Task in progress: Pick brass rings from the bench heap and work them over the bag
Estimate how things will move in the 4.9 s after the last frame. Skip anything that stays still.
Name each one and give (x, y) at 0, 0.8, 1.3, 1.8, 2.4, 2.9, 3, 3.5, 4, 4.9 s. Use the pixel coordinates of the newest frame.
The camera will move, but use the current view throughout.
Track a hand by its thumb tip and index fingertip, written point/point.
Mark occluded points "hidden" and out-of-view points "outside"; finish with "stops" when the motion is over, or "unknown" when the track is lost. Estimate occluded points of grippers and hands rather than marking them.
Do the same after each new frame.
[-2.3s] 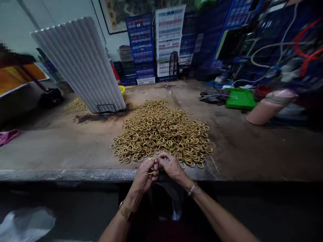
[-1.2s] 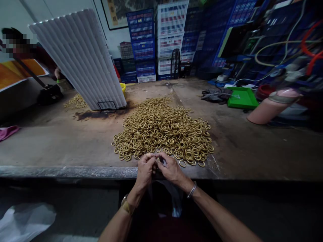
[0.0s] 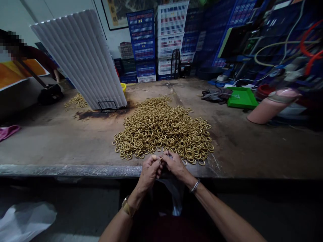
small black snips: (169, 155) (162, 162) (167, 156) (165, 158) (164, 155) (167, 153) (167, 154) (167, 155) (161, 164) (167, 150)
handful of brass rings: (159, 165) (157, 164) (153, 168) (152, 170) (155, 166) (157, 164) (157, 164) (157, 164) (156, 163) hidden
left hand: (161, 160)/(161, 162) (158, 158)/(158, 163) (154, 158)/(156, 163) (154, 159)/(153, 163) (155, 159)/(155, 163) (156, 160)/(157, 160) (156, 160)/(157, 162) (156, 160)/(157, 164) (156, 159)/(155, 164) (169, 199)/(165, 200)
right hand: (162, 155)/(162, 160) (164, 165)/(161, 165) (161, 154)/(162, 159) (159, 157)/(159, 161) (157, 157)/(160, 162) (159, 155)/(162, 159) (159, 156)/(161, 160) (159, 156)/(161, 159) (164, 166)/(160, 167) (167, 151)/(168, 149)

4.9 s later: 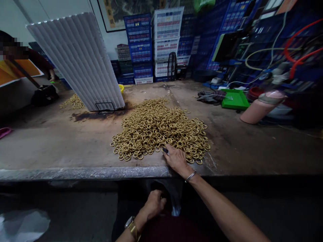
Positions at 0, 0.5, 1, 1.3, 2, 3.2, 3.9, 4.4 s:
small black snips: (165, 150) (166, 148) (169, 153) (168, 155) (168, 155) (165, 152) (167, 148) (168, 137)
handful of brass rings: hidden hidden (161, 155) (160, 157) (160, 159) (157, 159) (157, 160) (152, 166)
left hand: (168, 199)/(164, 201) (175, 195)/(170, 202) (160, 155)/(159, 156) (160, 157)/(160, 162) (161, 160)/(161, 164) (159, 159)/(159, 164) (156, 161)/(158, 166) (150, 159)/(153, 164)
right hand: (165, 152)/(166, 149) (168, 152)/(167, 149) (162, 152)/(163, 154) (162, 155)/(161, 153) (159, 155)/(161, 159) (165, 156)/(163, 157) (170, 151)/(168, 150) (170, 140)/(170, 138)

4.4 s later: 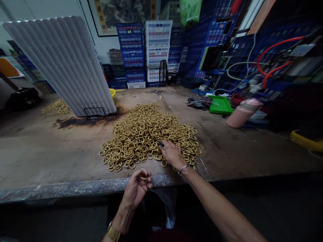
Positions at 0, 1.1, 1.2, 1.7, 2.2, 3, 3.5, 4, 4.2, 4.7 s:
small black snips: (161, 144) (158, 163) (158, 165) (159, 164) (151, 172) (159, 157) (156, 158) (158, 158) (161, 161) (160, 163)
handful of brass rings: (144, 177) (149, 172) (148, 172) (149, 171) (146, 173) (142, 183) (140, 182) (146, 172) (148, 171) (150, 170)
left hand: (142, 169)/(145, 174) (148, 168)/(149, 174) (149, 169)/(149, 176) (147, 169)/(148, 173) (146, 167)/(147, 174) (143, 170)/(145, 173) (142, 168)/(143, 174) (151, 170)/(151, 168) (155, 173)/(156, 166) (153, 169)/(152, 171)
right hand: (162, 147)/(162, 145) (150, 165)/(152, 168) (150, 166)/(152, 169) (151, 164)/(151, 168) (154, 174)/(151, 173) (159, 160)/(160, 157) (156, 161)/(157, 158) (157, 160)/(156, 159) (156, 164)/(155, 163) (150, 164)/(152, 166)

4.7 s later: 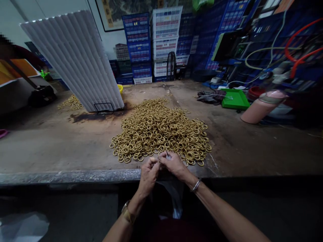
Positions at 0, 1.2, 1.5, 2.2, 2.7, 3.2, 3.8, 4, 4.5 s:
small black snips: (168, 157) (160, 165) (163, 160) (162, 150) (166, 154) (170, 159) (169, 158) (171, 158) (167, 165)
handful of brass rings: (158, 163) (156, 165) (155, 168) (149, 175) (159, 164) (161, 163) (163, 168) stops
left hand: (161, 162)/(161, 163) (156, 163)/(156, 168) (156, 166)/(156, 172) (149, 163)/(151, 167) (162, 161)/(161, 159) (162, 162)/(163, 169) stops
right hand: (159, 157)/(160, 159) (162, 168)/(159, 169) (165, 163)/(162, 163) (163, 154)/(164, 151) (163, 154)/(163, 158) (164, 157)/(163, 160) (163, 159)/(165, 166) (164, 160)/(165, 166) (166, 166)/(165, 169)

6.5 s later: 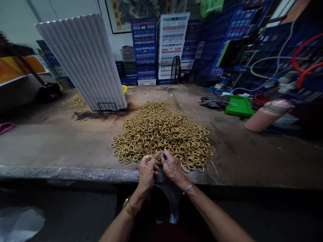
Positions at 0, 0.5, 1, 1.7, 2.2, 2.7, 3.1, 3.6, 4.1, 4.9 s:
handful of brass rings: (155, 167) (157, 163) (157, 162) (157, 167) (157, 167) (159, 167) (148, 175) (144, 174) (152, 170) (156, 166)
left hand: (156, 157)/(153, 158) (157, 157)/(157, 158) (159, 158)/(157, 160) (160, 159)/(159, 165) (158, 161)/(159, 165) (161, 166)/(160, 168) (148, 160)/(151, 166) (146, 163)/(147, 164) (155, 159)/(154, 160) (156, 159)/(156, 161)
right hand: (162, 156)/(161, 156) (162, 160)/(161, 159) (163, 161)/(161, 160) (160, 157)/(160, 161) (163, 161)/(161, 163) (164, 165)/(160, 164) (166, 158)/(164, 157) (159, 159)/(159, 155) (161, 158)/(159, 156) (159, 158)/(157, 161)

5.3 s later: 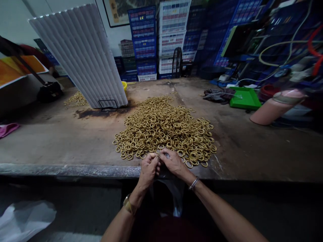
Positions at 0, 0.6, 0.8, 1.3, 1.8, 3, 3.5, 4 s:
small black snips: (167, 155) (170, 152) (165, 158) (168, 151) (165, 156) (168, 153) (168, 154) (165, 162)
handful of brass rings: (157, 161) (159, 162) (160, 161) (160, 162) (153, 170) (155, 170) stops
right hand: (160, 153)/(159, 158) (164, 152)/(162, 156) (165, 160)/(163, 161) (169, 156)/(165, 154) (158, 157)/(158, 163) (160, 155)/(159, 157) (160, 155)/(160, 160) (166, 165)/(165, 168)

